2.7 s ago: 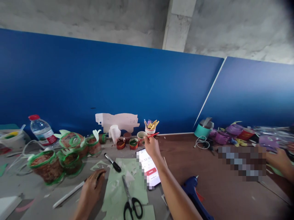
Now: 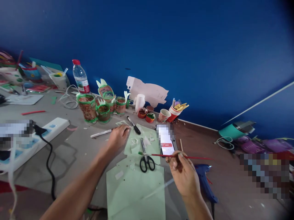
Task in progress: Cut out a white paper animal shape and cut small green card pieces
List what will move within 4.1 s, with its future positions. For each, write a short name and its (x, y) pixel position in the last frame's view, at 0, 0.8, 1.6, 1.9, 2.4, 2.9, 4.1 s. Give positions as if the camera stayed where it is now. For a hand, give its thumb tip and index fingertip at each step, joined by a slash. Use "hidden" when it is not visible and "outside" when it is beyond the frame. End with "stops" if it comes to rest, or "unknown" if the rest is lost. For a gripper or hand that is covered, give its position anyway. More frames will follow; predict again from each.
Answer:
red paintbrush: (175, 156) (172, 162) (173, 165) (176, 166) (177, 163) (174, 158) (174, 155)
left hand: (128, 130)/(130, 130) (129, 130)/(132, 131) (130, 131)/(132, 131) (130, 131)/(132, 131) (130, 131)/(132, 132) (130, 131)/(132, 132) (139, 143)/(140, 143)
right hand: (179, 154)/(175, 156) (166, 160)/(162, 162) (164, 165)/(159, 164) (166, 164)/(161, 164) (169, 162)/(164, 161) (172, 156)/(169, 157) (175, 152)/(172, 154)

